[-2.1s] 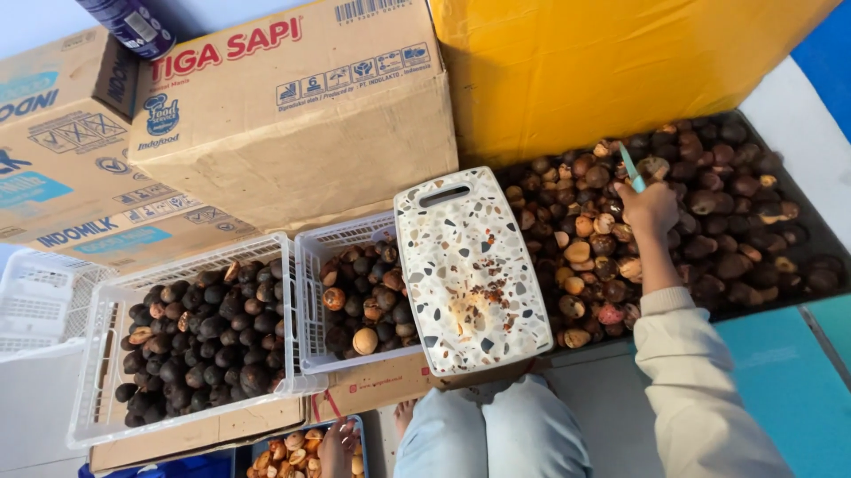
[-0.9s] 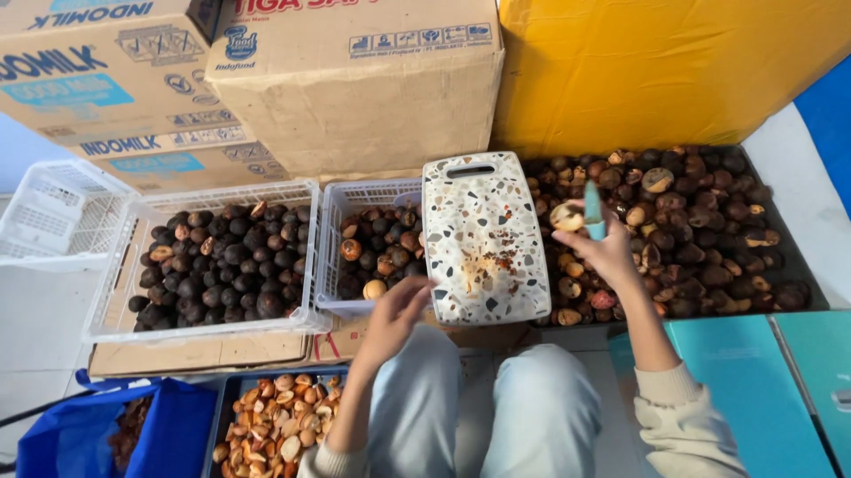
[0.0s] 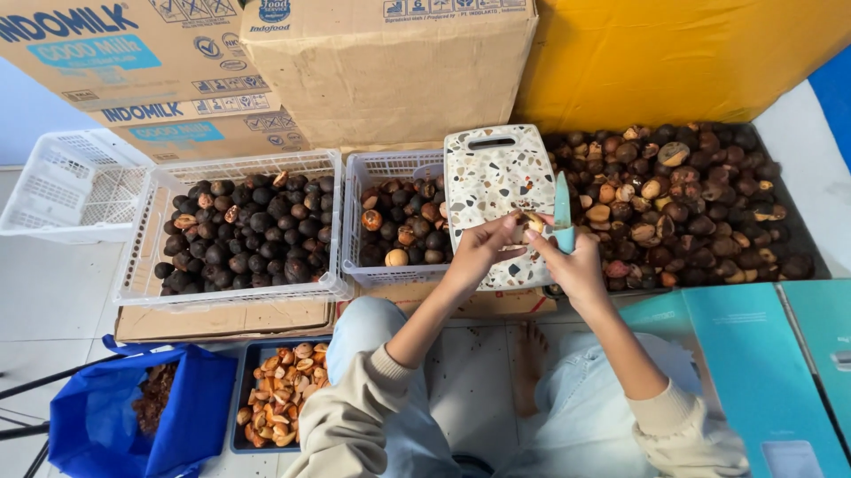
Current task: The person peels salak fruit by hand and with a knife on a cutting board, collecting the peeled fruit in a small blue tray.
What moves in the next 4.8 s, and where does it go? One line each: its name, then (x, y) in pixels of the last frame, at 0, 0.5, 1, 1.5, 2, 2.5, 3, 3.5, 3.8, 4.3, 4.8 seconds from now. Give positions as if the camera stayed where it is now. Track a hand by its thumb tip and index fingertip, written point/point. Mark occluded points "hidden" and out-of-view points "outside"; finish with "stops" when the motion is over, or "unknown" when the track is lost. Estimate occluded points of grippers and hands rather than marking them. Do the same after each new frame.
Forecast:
small teal knife: (564, 226) (540, 217) (515, 207) (502, 219) (501, 215) (536, 202) (531, 231) (536, 222) (516, 233) (512, 234) (510, 238)
partly peeled pale salak fruit: (532, 224) (514, 214) (495, 200) (491, 209) (496, 211) (502, 210) (503, 226) (502, 227) stops
left hand: (517, 218)/(523, 213) (503, 211)/(511, 208) (492, 200)/(491, 184) (483, 201)/(496, 199) (490, 206)/(499, 208) (493, 208)/(495, 197) (504, 225)/(502, 215) (504, 230)/(497, 220) (501, 231)/(497, 226) stops
right hand: (529, 233)/(537, 227) (525, 224)/(521, 241) (516, 217)/(510, 207) (501, 227)/(501, 191) (498, 223)/(495, 194) (542, 195)/(529, 220) (519, 235)/(522, 235) (522, 232)/(529, 239) (521, 236)/(521, 250) (514, 239)/(519, 257) (506, 243)/(517, 257)

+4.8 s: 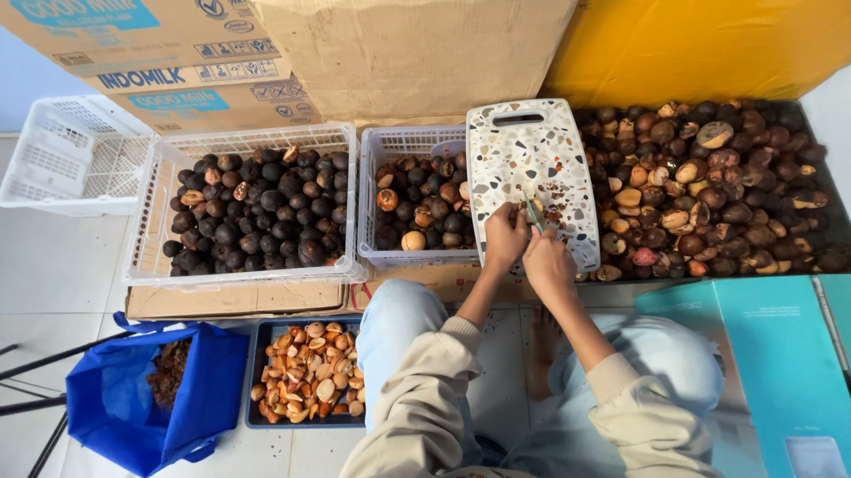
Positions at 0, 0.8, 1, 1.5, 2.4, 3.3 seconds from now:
right hand: (533, 229)/(543, 243) (539, 221)/(553, 239) (548, 219)/(557, 239) (541, 227)/(553, 241) (539, 229)/(558, 235) (533, 227)/(547, 237)

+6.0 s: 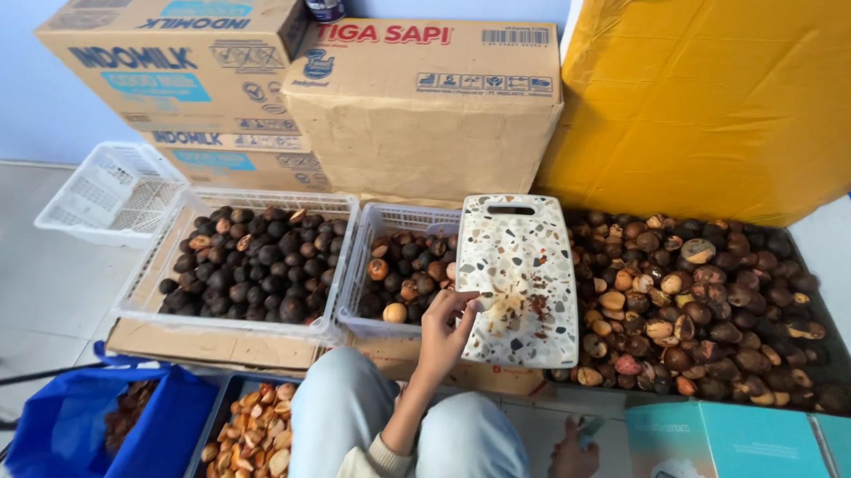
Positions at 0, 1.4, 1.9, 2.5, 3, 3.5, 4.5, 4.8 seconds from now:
small teal knife: (588, 430) outside outside (645, 398) (803, 468) (783, 438) (755, 417) (740, 401)
left hand: (472, 303)/(480, 297) (284, 410)/(285, 408) (446, 267)/(451, 247) (620, 271)/(620, 275) (670, 290)/(672, 286) (682, 292)/(671, 285) (602, 315)/(599, 294) (638, 317)/(632, 293)
right hand: (573, 416)/(569, 437) outside unknown

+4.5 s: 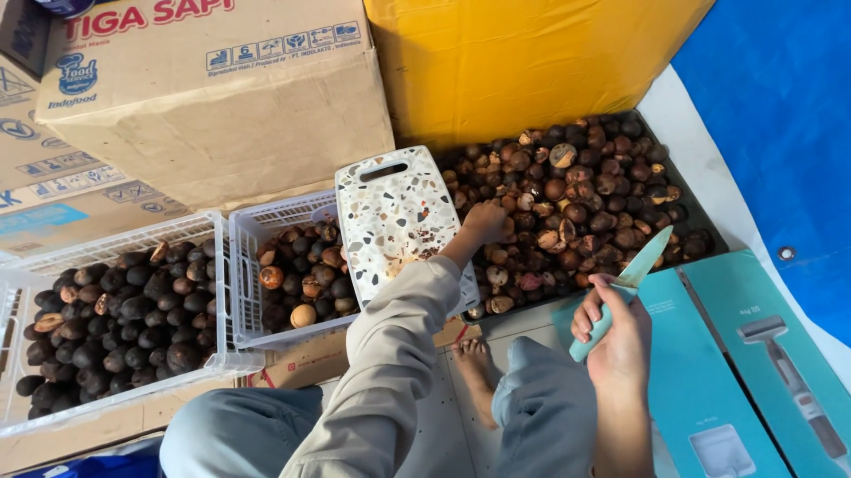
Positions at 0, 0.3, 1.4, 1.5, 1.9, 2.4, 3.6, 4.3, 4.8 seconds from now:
small teal knife: (622, 288) (608, 279) (350, 284) (352, 281) (350, 283) (350, 285) (367, 279) (368, 276) (379, 264)
reddish-brown salak fruit: hidden (514, 211) (354, 264) (351, 262) (347, 257) (345, 257) (344, 253) (342, 261) (345, 262)
left hand: (507, 236)/(500, 218) (521, 232)/(513, 210) (340, 265)/(341, 244) (341, 266)/(340, 243) (336, 263)/(337, 240) (332, 262)/(337, 241) (349, 268)/(335, 247) (351, 276)/(333, 254) (352, 276)/(334, 253)
right hand: (598, 279)/(594, 276) (574, 269)/(571, 268) (356, 293)/(360, 250) (359, 293)/(362, 251) (353, 295)/(352, 254) (348, 293)/(341, 251) (375, 288)/(368, 251) (374, 283)/(364, 255) (382, 275)/(372, 250)

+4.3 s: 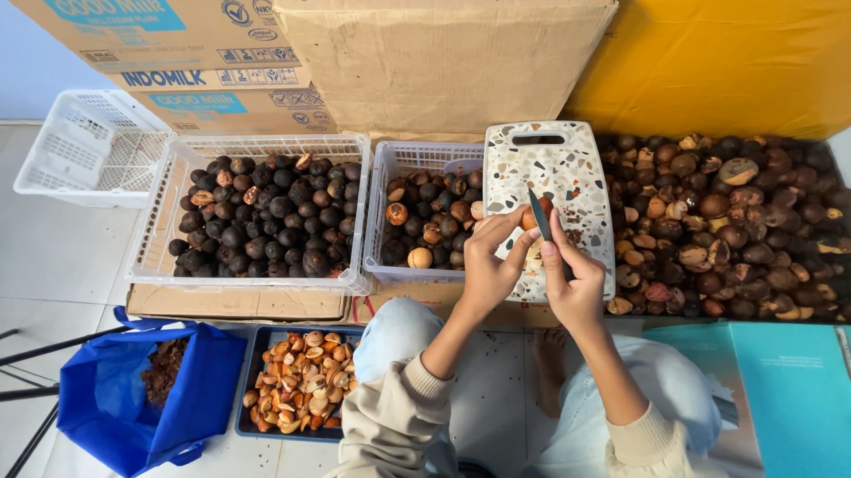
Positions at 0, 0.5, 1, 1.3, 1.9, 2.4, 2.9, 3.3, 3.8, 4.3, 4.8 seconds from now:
small teal knife: (548, 236) (562, 228) (554, 233) (557, 226) (600, 237) (589, 250) (561, 246) (559, 241) (560, 239) (566, 233) (579, 242)
reddish-brown salak fruit: (536, 214) (540, 216) (544, 218) (543, 220) (563, 230) (548, 227) (546, 223) (547, 223) (547, 223) (547, 223) (541, 242)
left hand: (539, 231)/(530, 205) (542, 232)/(533, 205) (546, 233)/(539, 207) (546, 233)/(538, 207) (559, 248)/(558, 211) (542, 234)/(542, 213) (538, 231)/(538, 213) (543, 231)/(539, 213) (544, 228)/(542, 209) (541, 229)/(538, 211) (536, 240)/(533, 237)
right hand: (550, 245)/(552, 214) (563, 239)/(557, 212) (558, 245)/(560, 212) (562, 239)/(558, 211) (577, 220)/(585, 261) (589, 230)/(573, 230) (568, 258)/(561, 225) (565, 254)/(559, 223) (565, 252)/(562, 221) (574, 238)/(558, 258) (570, 240)/(564, 247)

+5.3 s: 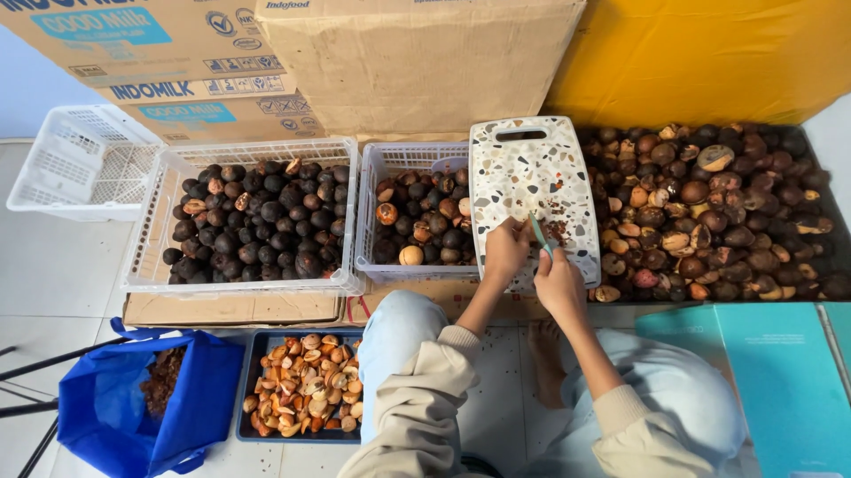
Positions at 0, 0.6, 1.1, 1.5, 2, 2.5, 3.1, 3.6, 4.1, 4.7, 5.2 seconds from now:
small teal knife: (545, 246) (537, 245) (532, 240) (541, 240) (603, 223) (762, 226) (838, 254) (833, 271) (702, 240) (672, 230) (675, 204)
left hand: (528, 231)/(523, 232) (521, 234)/(519, 236) (519, 233)/(519, 236) (513, 235)/(514, 227) (543, 234)/(542, 224) (503, 239)/(498, 224) (342, 361)/(339, 362) (316, 362)/(309, 371) (314, 331)/(299, 334) (441, 287)/(437, 267) (592, 195)/(606, 186)
right hand: (545, 252)/(550, 261) (534, 252)/(546, 260) (532, 256)/(545, 252) (539, 248)/(551, 252) (604, 229)/(599, 247) (764, 228)/(734, 248) (844, 255)/(801, 273) (830, 274)/(794, 290) (672, 242)/(680, 257) (655, 229)/(670, 245) (618, 219)/(631, 205)

